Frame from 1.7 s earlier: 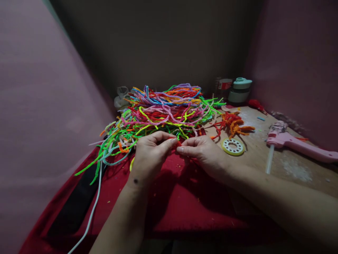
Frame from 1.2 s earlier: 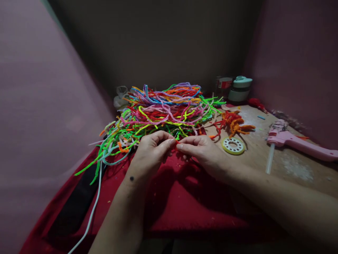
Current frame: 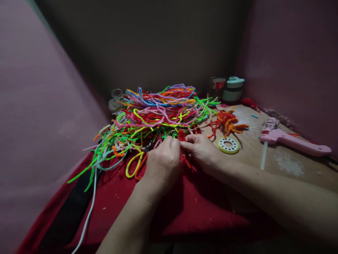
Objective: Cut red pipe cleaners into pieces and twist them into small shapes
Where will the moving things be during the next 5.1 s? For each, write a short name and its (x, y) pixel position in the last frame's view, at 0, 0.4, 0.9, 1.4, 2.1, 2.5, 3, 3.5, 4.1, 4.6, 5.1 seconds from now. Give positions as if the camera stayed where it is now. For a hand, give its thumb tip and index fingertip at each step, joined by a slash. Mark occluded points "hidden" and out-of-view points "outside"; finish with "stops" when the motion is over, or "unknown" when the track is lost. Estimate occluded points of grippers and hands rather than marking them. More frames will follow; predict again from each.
short folded red pipe cleaner: (182, 138) (176, 140) (176, 146) (182, 131) (186, 129) (184, 129) (183, 133) (183, 136) stops
left hand: (180, 145)/(181, 150) (178, 136)/(178, 137) (178, 140)/(179, 144) (185, 142)/(184, 143) (193, 146)/(187, 150) (187, 140)/(183, 140) (186, 141)/(182, 143) (182, 139)/(180, 145) (184, 139)/(180, 144) stops
right hand: (180, 142)/(190, 147) (177, 146)/(182, 151) (178, 154)/(184, 161) (183, 136)/(184, 134) (185, 134)/(186, 136) (185, 134)/(187, 137) (185, 141)/(186, 139) (184, 135)/(187, 141) (185, 135)/(186, 140) (183, 138)/(185, 139) (183, 140)/(185, 138)

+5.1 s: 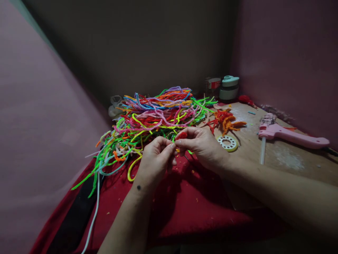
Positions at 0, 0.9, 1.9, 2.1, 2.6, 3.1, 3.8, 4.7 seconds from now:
short folded red pipe cleaner: (181, 138) (177, 141) (183, 134) (184, 132) (180, 136) (184, 133) (182, 133) (185, 130)
left hand: (182, 142)/(178, 147) (180, 144)/(178, 151) (179, 147)/(183, 149) (182, 146)/(185, 148) (181, 147)/(181, 151) (182, 144)/(182, 144) (181, 143)/(180, 149) (181, 144)/(179, 150)
right hand: (180, 142)/(182, 140) (182, 134)/(179, 141) (180, 141)/(185, 146) (181, 140)/(187, 144) (180, 141)/(182, 146) (181, 137)/(187, 143) stops

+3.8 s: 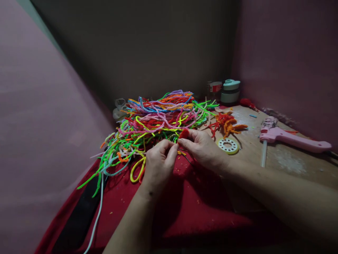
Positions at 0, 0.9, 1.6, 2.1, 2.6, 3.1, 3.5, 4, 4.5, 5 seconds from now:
short folded red pipe cleaner: (184, 135) (187, 132) (183, 136) (181, 138) (186, 132) (180, 139) (173, 146) stops
left hand: (183, 144)/(182, 150) (183, 146)/(181, 152) (179, 144)/(181, 142) (169, 143)/(171, 144) (184, 148)/(183, 154) (178, 140)/(179, 142) (175, 140)/(177, 142) (179, 145)/(181, 147) (182, 146)/(182, 147) (175, 141)/(176, 146)
right hand: (183, 139)/(185, 143) (183, 137)/(187, 140) (181, 144)/(183, 147) (182, 147)/(183, 149) (186, 140)/(189, 142) (183, 150)/(184, 150) (180, 158)/(180, 159) (181, 153)/(183, 160) (182, 157)/(186, 163) (180, 154)/(183, 161)

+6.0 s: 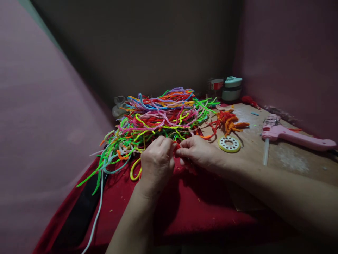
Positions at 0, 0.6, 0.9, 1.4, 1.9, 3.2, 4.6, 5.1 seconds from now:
short folded red pipe cleaner: (176, 147) (175, 148) (174, 148) (175, 146) (175, 146) (177, 135) hidden hidden
left hand: (179, 143)/(178, 150) (177, 142)/(179, 143) (175, 141)/(176, 145) (178, 139)/(178, 140) (180, 143)/(182, 143) (183, 141)/(182, 142) (216, 112)/(216, 116) (228, 117)/(222, 124)
right hand: (179, 151)/(184, 159) (180, 154)/(182, 159) (178, 154)/(184, 161) (178, 150)/(183, 157) (179, 156)/(184, 159) (182, 143)/(180, 144) (180, 201)/(175, 195) (180, 199)/(166, 188)

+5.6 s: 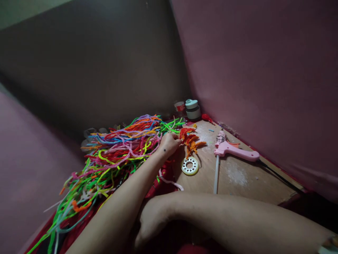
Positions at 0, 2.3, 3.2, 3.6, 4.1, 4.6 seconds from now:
long red pipe cleaner: hidden hidden hidden (149, 59) (139, 151) (135, 162)
left hand: (185, 140)/(185, 144) outside/(187, 230) (135, 136)/(138, 132) (136, 138)/(137, 138) (126, 166)/(130, 153) (104, 164)/(110, 164)

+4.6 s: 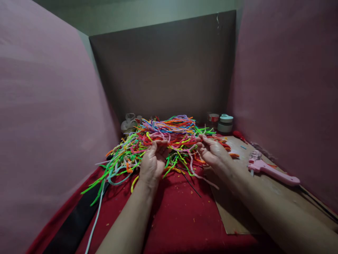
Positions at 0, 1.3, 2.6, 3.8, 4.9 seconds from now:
long red pipe cleaner: (182, 147) (169, 149) (162, 145) (177, 130) (168, 144)
red-handled cutting pliers: hidden hidden hidden (157, 174) (173, 161)
left hand: (162, 139)/(165, 141) (186, 151)/(186, 146) (171, 143)/(173, 144) (158, 187)/(160, 168) (164, 173)/(174, 157)
right hand: (205, 137)/(205, 135) (202, 142)/(200, 141) (186, 164)/(185, 168) (189, 159)/(191, 158) (195, 151)/(195, 153)

